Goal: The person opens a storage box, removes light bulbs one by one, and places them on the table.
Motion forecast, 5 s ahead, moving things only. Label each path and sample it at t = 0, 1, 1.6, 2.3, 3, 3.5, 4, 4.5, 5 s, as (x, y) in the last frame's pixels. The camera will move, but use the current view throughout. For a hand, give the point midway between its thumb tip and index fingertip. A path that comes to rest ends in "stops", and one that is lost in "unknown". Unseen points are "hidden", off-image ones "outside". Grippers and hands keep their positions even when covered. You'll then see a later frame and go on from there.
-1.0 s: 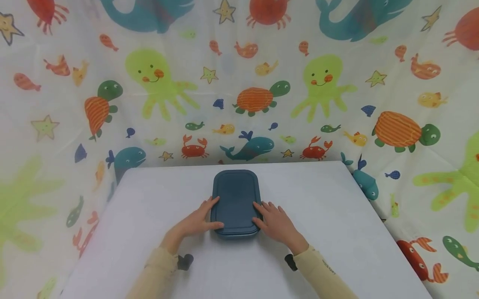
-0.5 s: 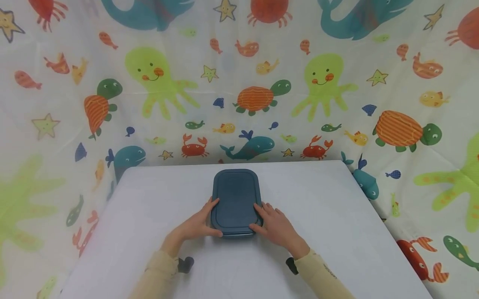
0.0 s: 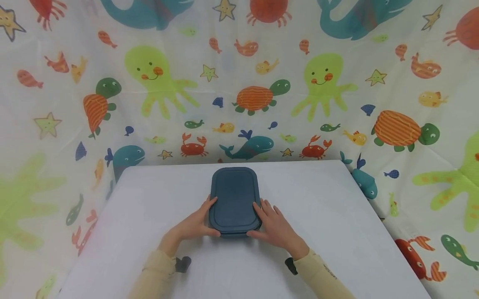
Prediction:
dark blue box lid: (235, 199) (193, 210) (177, 218) (178, 219) (181, 221) (179, 217) stops
left hand: (214, 216) (171, 233) (155, 242) (155, 243) (171, 230) (200, 217) (212, 216) stops
right hand: (247, 219) (203, 229) (186, 237) (188, 237) (195, 231) (213, 212) (230, 199) (230, 189) (231, 183)

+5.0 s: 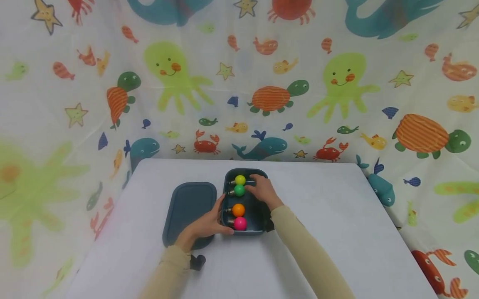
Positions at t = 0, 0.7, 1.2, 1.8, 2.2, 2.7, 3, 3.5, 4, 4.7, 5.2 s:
yellow light bulb: (239, 180) (239, 180) (239, 180) (238, 178) (240, 176) (247, 173) (257, 170) (287, 170) (304, 184) (299, 183) (299, 183)
right hand: (243, 182) (241, 180) (237, 181) (236, 180) (239, 179) (244, 173) (256, 168) (288, 170) (305, 184) (301, 184) (301, 184)

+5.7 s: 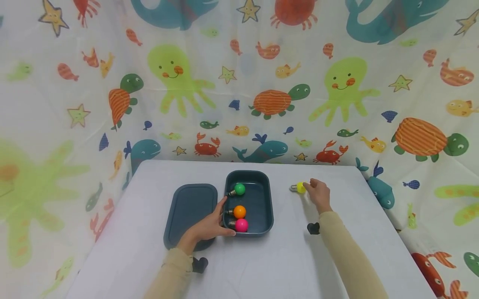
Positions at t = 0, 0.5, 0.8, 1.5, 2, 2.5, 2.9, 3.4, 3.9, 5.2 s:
green light bulb: (239, 189) (239, 189) (239, 189) (239, 189) (239, 189) (236, 184) (237, 185) (237, 185) (240, 184) (275, 178)
right hand: (305, 182) (283, 171) (265, 171) (244, 177) (239, 180) (236, 183) (235, 184) (235, 185) (237, 185) (275, 178)

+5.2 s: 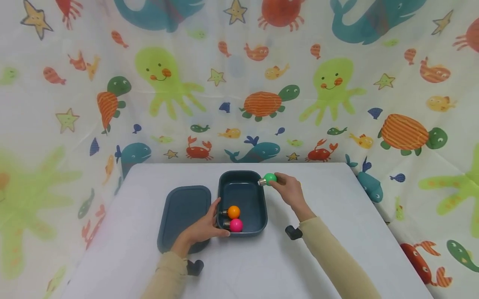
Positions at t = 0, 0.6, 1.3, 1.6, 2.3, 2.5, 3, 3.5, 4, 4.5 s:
green light bulb: (269, 179) (287, 182) (295, 192) stops
right hand: (269, 178) (287, 182) (296, 193) (295, 194) (296, 192) (295, 186) (272, 178) (246, 185) (235, 195) (230, 206)

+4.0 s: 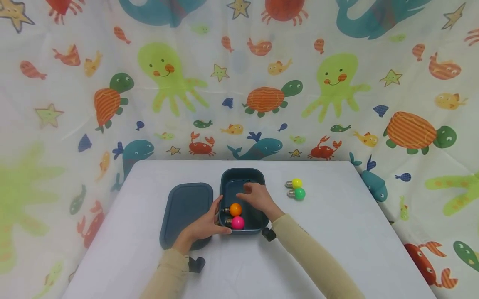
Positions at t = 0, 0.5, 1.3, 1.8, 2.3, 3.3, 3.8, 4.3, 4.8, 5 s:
orange light bulb: (235, 209) (235, 209) (235, 210) (234, 209) (240, 202) (268, 190) (292, 193) (303, 199) (303, 204) (303, 204)
right hand: (236, 191) (231, 202) (230, 211) (230, 211) (236, 202) (266, 189) (290, 192) (303, 199) (304, 204) (304, 204)

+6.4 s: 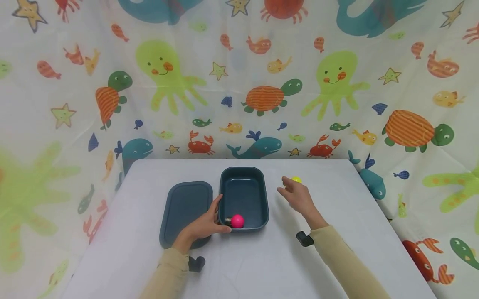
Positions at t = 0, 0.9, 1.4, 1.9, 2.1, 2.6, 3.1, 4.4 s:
pink light bulb: (237, 221) (237, 221) (237, 221) (237, 221) (235, 221) (235, 220) (235, 221) (261, 203)
right hand: (276, 184) (247, 194) (238, 204) (232, 214) (231, 218) (231, 221) (231, 222) (259, 202)

